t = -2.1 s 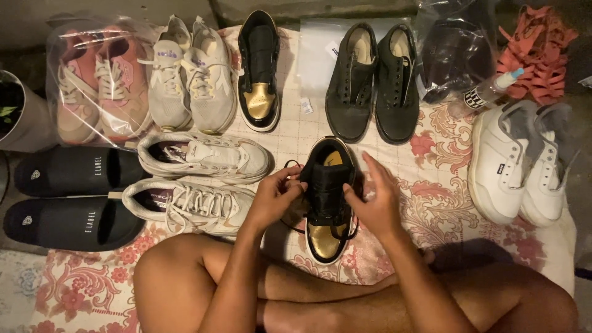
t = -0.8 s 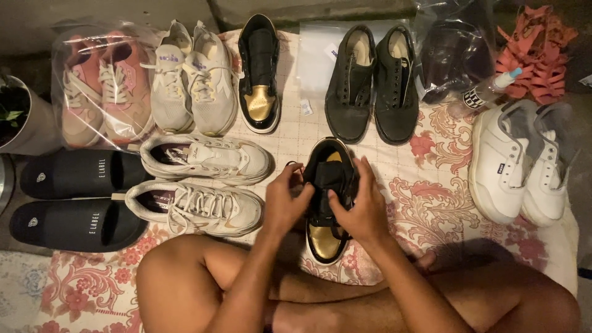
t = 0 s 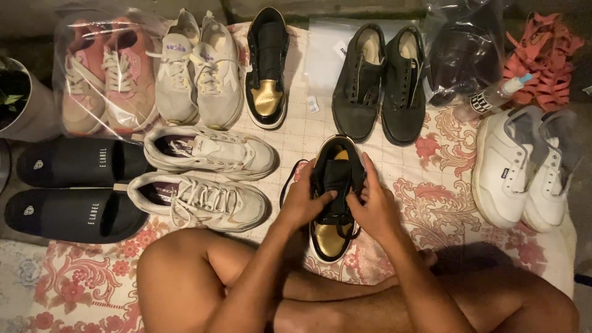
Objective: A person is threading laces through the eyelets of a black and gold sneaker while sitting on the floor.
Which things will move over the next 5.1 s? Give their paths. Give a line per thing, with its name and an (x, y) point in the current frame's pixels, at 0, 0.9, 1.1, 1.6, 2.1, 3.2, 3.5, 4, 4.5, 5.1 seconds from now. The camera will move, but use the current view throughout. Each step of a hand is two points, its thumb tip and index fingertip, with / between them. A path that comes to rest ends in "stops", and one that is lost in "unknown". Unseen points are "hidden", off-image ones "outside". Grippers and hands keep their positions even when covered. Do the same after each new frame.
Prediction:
left hand: (338, 193)/(316, 159) (330, 195)/(308, 153) (324, 189)/(324, 136) (325, 166)/(323, 160) (330, 176)/(328, 169) (323, 177)/(330, 144) (334, 178)/(335, 164) (375, 215)/(349, 196) (343, 188)/(337, 175) (325, 167)/(323, 149)
right hand: (350, 194)/(365, 153) (304, 211)/(324, 183) (304, 213)/(323, 193) (319, 202)/(323, 196) (332, 179)/(338, 165) (314, 235)/(323, 202) (316, 237)/(323, 221) (320, 241)/(319, 201) (325, 225)/(322, 208) (341, 187)/(346, 165)

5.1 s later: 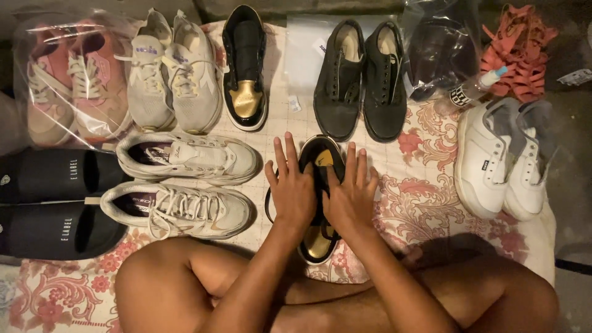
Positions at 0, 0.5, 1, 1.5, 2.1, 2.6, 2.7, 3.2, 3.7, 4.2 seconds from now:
black and gold sneaker: (320, 199) (321, 200) (320, 202) (321, 202) (320, 207) (323, 208) (324, 210) (328, 210) (334, 230) (330, 233)
black shoelace: (268, 203) (268, 203) (268, 203) (268, 203) (268, 203) (321, 225) (322, 225) (329, 225) (339, 231) (342, 233)
left hand: (309, 170)/(306, 153) (316, 184)/(309, 179) (314, 179)/(309, 175) (314, 168)/(309, 172) (310, 189)/(288, 180) (307, 227)/(299, 227) (309, 224)/(305, 224) (307, 233)/(299, 235) (315, 223)/(312, 238) (306, 221)/(301, 239)
right hand: (325, 190)/(330, 168) (324, 186)/(327, 170) (325, 183)/(328, 176) (324, 172)/(326, 166) (344, 182)/(349, 184) (332, 239)/(334, 239) (341, 223)/(336, 227) (355, 207)/(355, 219) (364, 213)/(378, 217) (369, 234)/(379, 234)

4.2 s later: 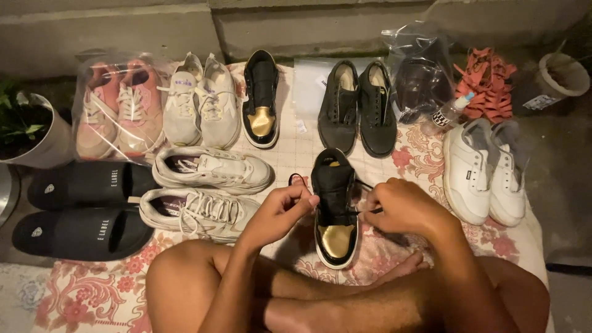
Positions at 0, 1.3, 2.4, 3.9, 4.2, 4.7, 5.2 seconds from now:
black and gold sneaker: (335, 208) (325, 204) (322, 200) (323, 202) (327, 200) (343, 197) (354, 193)
black shoelace: (344, 213) (322, 216) (320, 207) stops
left hand: (316, 200)/(312, 214) (307, 220)/(300, 215) (315, 197)/(314, 197) (301, 162)/(305, 178) (301, 159)/(307, 178) (317, 173)/(322, 167) (343, 192)/(335, 178)
right hand: (367, 217)/(376, 219) (326, 231)/(334, 228) (349, 195)/(350, 205) (334, 203)/(352, 176) (330, 197)/(344, 167) (361, 184)/(368, 166) (372, 189)/(366, 180)

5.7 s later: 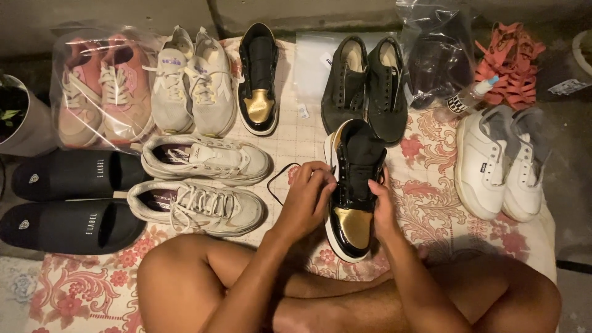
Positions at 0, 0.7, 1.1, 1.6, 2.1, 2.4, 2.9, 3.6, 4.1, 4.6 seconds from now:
black and gold sneaker: (355, 191) (350, 191) (346, 191) (351, 190) (330, 186) (323, 180) (322, 176) (329, 186) (323, 189) (322, 179)
black shoelace: (301, 183) (331, 201) (331, 204) (326, 209) (349, 188) (359, 192) (364, 195) (363, 202) (340, 203) (285, 204)
left hand: (335, 185)/(332, 184) (331, 206)/(331, 203) (326, 210)/(330, 210) (318, 190)/(309, 178) (323, 186)/(316, 173) (319, 183)/(310, 167) (318, 178)/(309, 164) (334, 185)/(312, 173) (312, 196)/(302, 178) (331, 201)/(305, 180)
right hand: (364, 176)/(381, 157) (356, 178)/(379, 151) (356, 184)/(381, 154) (356, 180)/(381, 149) (365, 175)/(360, 173) (431, 180)/(423, 198) (459, 179)/(451, 195) (442, 192)/(438, 204) (368, 218)/(362, 227) (299, 224)/(283, 227)

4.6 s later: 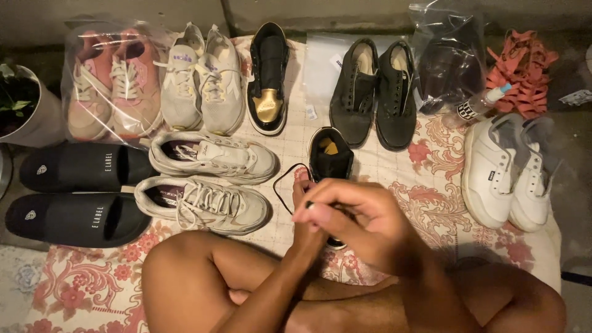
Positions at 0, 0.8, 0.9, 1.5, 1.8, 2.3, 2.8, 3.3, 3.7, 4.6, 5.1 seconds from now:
black shoelace: (301, 199) (296, 191) (296, 191) (310, 197) (321, 197) (324, 196) (322, 196) (313, 193) (319, 197) (318, 199) (331, 200)
left hand: (339, 200)/(313, 178) (339, 197)/(335, 200) (331, 191)/(329, 198) (313, 182)/(313, 193) (307, 178)/(304, 192) (308, 177)/(305, 191) (289, 172)/(289, 180) (269, 164)/(274, 171) (274, 163)/(278, 170) (280, 168)/(284, 174) (281, 176)/(285, 179)
right hand: (314, 219)/(298, 221) (344, 211)/(339, 200) (346, 211)/(342, 200) (353, 214)/(350, 214) (371, 220)/(363, 213) (375, 215)/(371, 213) (375, 219)/(373, 218) (382, 214)/(386, 220) (360, 198)/(355, 188) (353, 223)/(343, 221) (396, 235)/(393, 237)

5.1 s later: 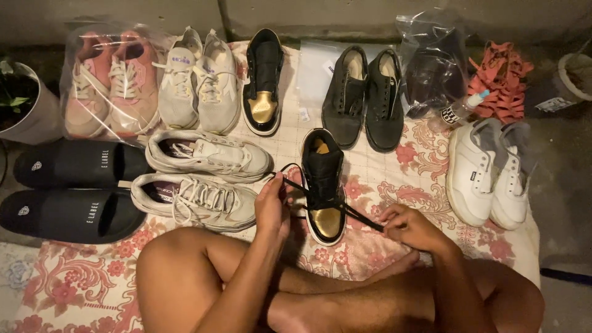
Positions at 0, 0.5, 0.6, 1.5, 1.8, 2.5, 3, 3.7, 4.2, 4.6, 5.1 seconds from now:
black shoelace: (326, 200) (333, 200) (333, 200) (340, 207) (336, 207) (319, 204) (321, 202) (321, 202) (324, 205) (333, 202) (304, 188)
left hand: (279, 176)/(282, 179) (266, 170)/(270, 171) (263, 168)/(268, 169) (308, 195)/(310, 199) (308, 193)/(311, 197) (304, 197)/(308, 194) (310, 198)/(309, 194) (317, 193)/(311, 194) (315, 190)/(303, 194) (312, 187)/(306, 190) (236, 156)/(236, 146)
right hand: (388, 235)/(385, 236) (395, 241)/(396, 241) (395, 241)/(396, 240) (396, 242)/(397, 240) (393, 233)/(395, 227) (334, 205)/(321, 192) (325, 197)/(322, 189) (325, 195)/(324, 192) (339, 194)/(339, 191) (367, 194)/(366, 191) (362, 194)/(361, 192)

